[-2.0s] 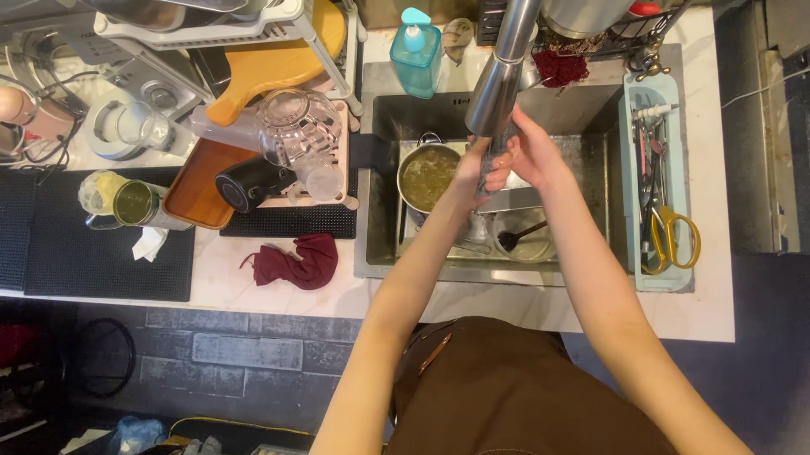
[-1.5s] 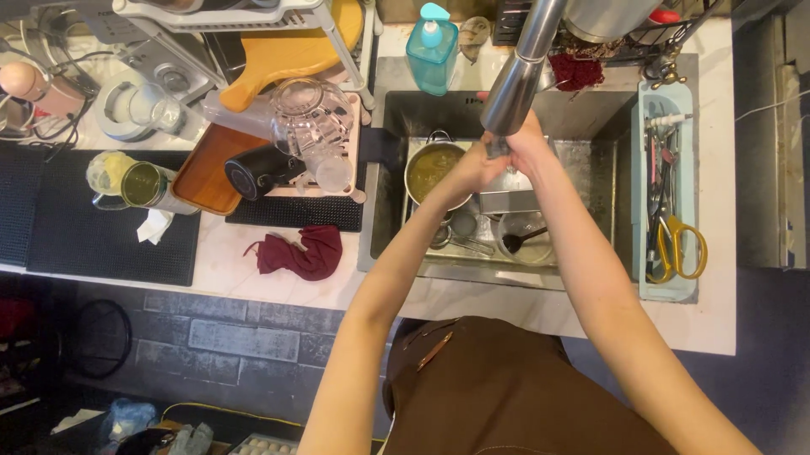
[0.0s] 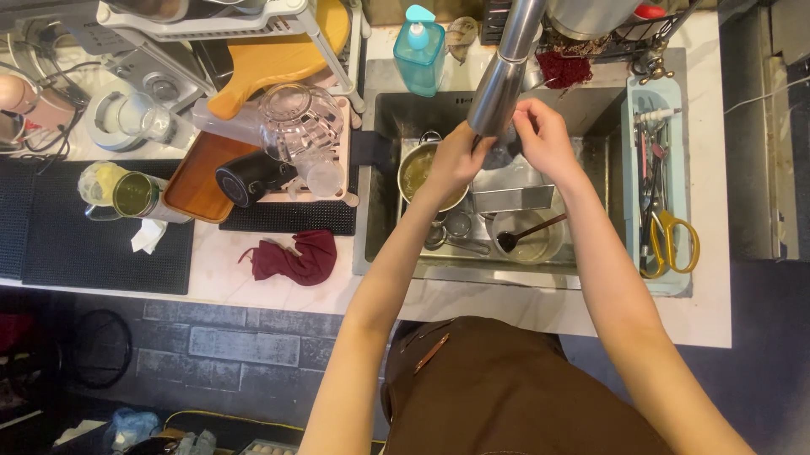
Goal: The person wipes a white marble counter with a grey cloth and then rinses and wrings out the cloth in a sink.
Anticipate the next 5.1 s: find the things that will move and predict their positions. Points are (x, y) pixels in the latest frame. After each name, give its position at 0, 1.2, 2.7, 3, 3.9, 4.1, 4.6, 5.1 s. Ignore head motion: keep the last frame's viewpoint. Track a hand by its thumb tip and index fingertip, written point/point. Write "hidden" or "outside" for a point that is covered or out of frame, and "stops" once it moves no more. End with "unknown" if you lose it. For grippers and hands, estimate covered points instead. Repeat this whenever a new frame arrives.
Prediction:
grey cloth: (501, 149) (482, 163) (490, 159) (480, 153) (504, 155) (495, 156) (496, 177) (497, 197)
left hand: (487, 136)/(485, 126) (480, 129)/(482, 118) (484, 129)/(488, 109) (445, 150)/(450, 133) (487, 146)/(499, 155) (492, 134)/(504, 131) (517, 198)/(515, 189) (513, 220)/(506, 171)
right hand: (515, 113)/(509, 115) (527, 148)/(525, 142) (487, 178)/(497, 120) (503, 162)/(497, 142) (515, 128)/(522, 132) (499, 172)/(507, 162) (511, 183)/(497, 158) (514, 189)/(499, 180)

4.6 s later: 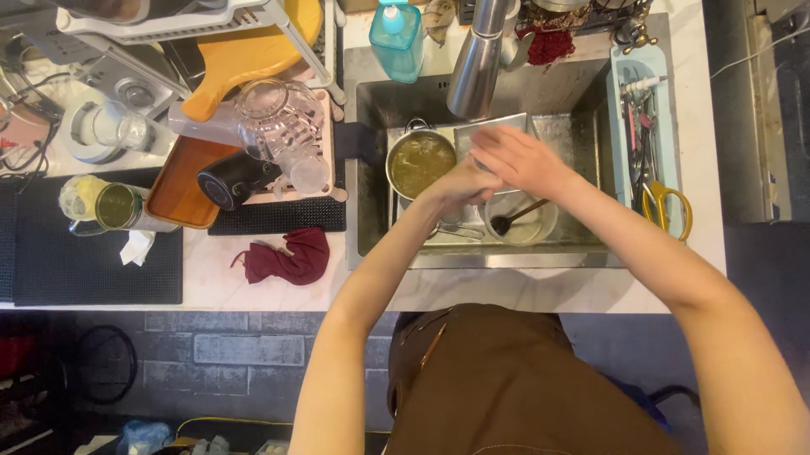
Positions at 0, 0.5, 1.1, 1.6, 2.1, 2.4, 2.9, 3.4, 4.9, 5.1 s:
grey cloth: (478, 163) (480, 183) hidden hidden hidden hidden (469, 168) outside outside outside
left hand: (501, 183)/(499, 173) (498, 205)/(488, 157) (502, 134)/(518, 110) (509, 189)/(507, 188) (494, 150)/(486, 94) (503, 161)/(505, 116) (446, 227)/(425, 198) outside outside outside
right hand: (494, 168)/(477, 143) (496, 174)/(480, 166) (513, 167)/(513, 159) (510, 157)/(500, 144) (500, 155)/(506, 145) (505, 178)/(500, 172) (473, 201)/(473, 174) outside outside outside

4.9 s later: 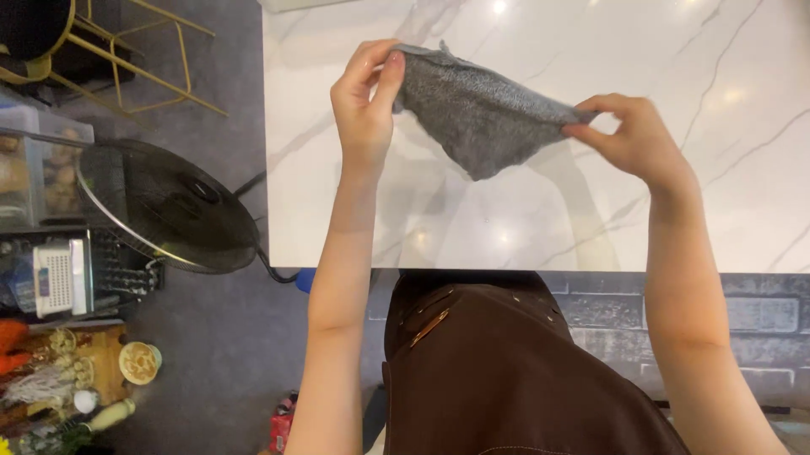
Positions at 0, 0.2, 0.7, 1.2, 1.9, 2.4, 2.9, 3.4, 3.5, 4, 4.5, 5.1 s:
grey cloth: (481, 116) (472, 91) (464, 113) (467, 177) (469, 165) (464, 158) (463, 147) (418, 191) (383, 211) (341, 217) (291, 171) (292, 42)
left hand: (407, 61)/(414, 52) (376, 72)/(383, 64) (359, 93)/(373, 88) (390, 191)/(390, 190) (467, 170)/(467, 136) (460, 197)/(466, 169) (438, 151)/(450, 113) (400, 186)/(371, 156) (366, 201)/(336, 172) (354, 231)/(344, 201) (305, 189)/(302, 156) (317, 69)/(302, 32)
right hand: (571, 130)/(577, 117) (600, 115)/(602, 108) (629, 108)/(628, 97) (553, 199)/(549, 189) (474, 169)/(485, 134) (490, 185)/(490, 178) (495, 148)/(511, 124) (445, 181)/(443, 176) (422, 200)/(427, 181) (321, 244)/(323, 206) (267, 192)/(273, 152) (276, 68)/(277, 27)

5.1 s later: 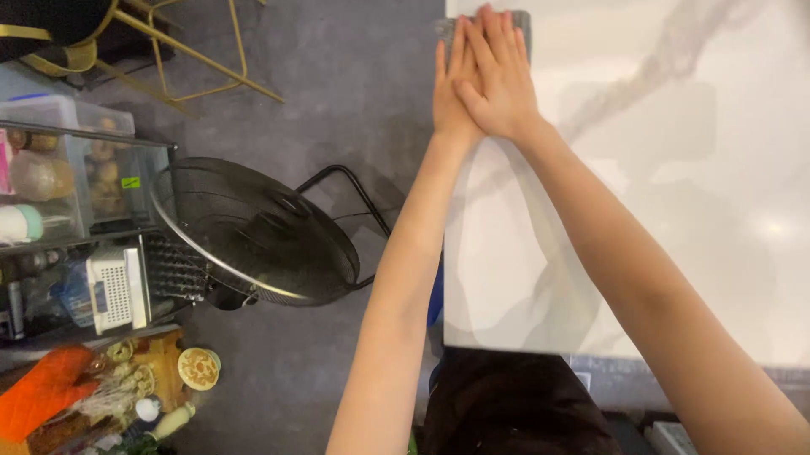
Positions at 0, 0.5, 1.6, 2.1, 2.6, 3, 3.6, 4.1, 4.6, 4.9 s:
grey cloth: (483, 44) (514, 330) (552, 174) (600, 277) (660, 27) (672, 266) (741, 114) outside (766, 40) (804, 309)
left hand: (506, 82)/(497, 28) (535, 336)/(531, 300) (570, 194)/(567, 150) (608, 294)/(622, 250) (668, 58)/outside (678, 286)/(692, 238) (735, 144)/(761, 84) outside (786, 60)/(799, 3) (803, 318)/outside
right hand: (459, 85)/(470, 23) (493, 358)/(516, 309) (532, 213)/(540, 155) (576, 302)/(603, 251) (630, 59)/outside (653, 296)/(683, 241) (717, 145)/(754, 74) outside unknown

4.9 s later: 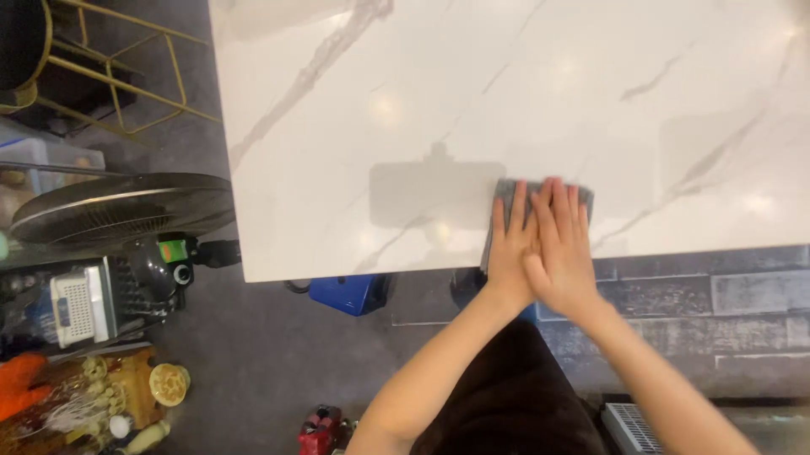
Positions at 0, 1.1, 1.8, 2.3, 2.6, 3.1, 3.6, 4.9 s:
grey cloth: (540, 221) outside (655, 210) outside outside outside (808, 114) outside
left hand: (558, 234)/(558, 181) outside (675, 234)/(687, 171) outside outside outside outside outside
right hand: (526, 237)/(539, 183) outside (642, 236)/(662, 173) outside outside outside (793, 142)/outside outside

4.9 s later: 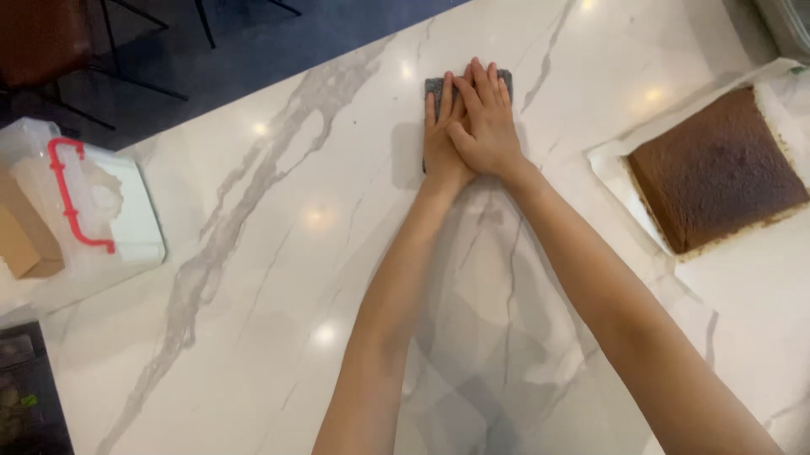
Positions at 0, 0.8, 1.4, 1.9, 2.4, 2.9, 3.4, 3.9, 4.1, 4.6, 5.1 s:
grey cloth: (467, 114) (510, 160) outside outside outside outside outside outside outside outside outside
left hand: (497, 124)/(481, 71) (528, 173)/(537, 123) outside/(716, 453) outside outside outside outside outside outside outside outside
right hand: (456, 124)/(459, 74) (497, 174)/(522, 122) outside outside outside outside outside outside outside outside outside

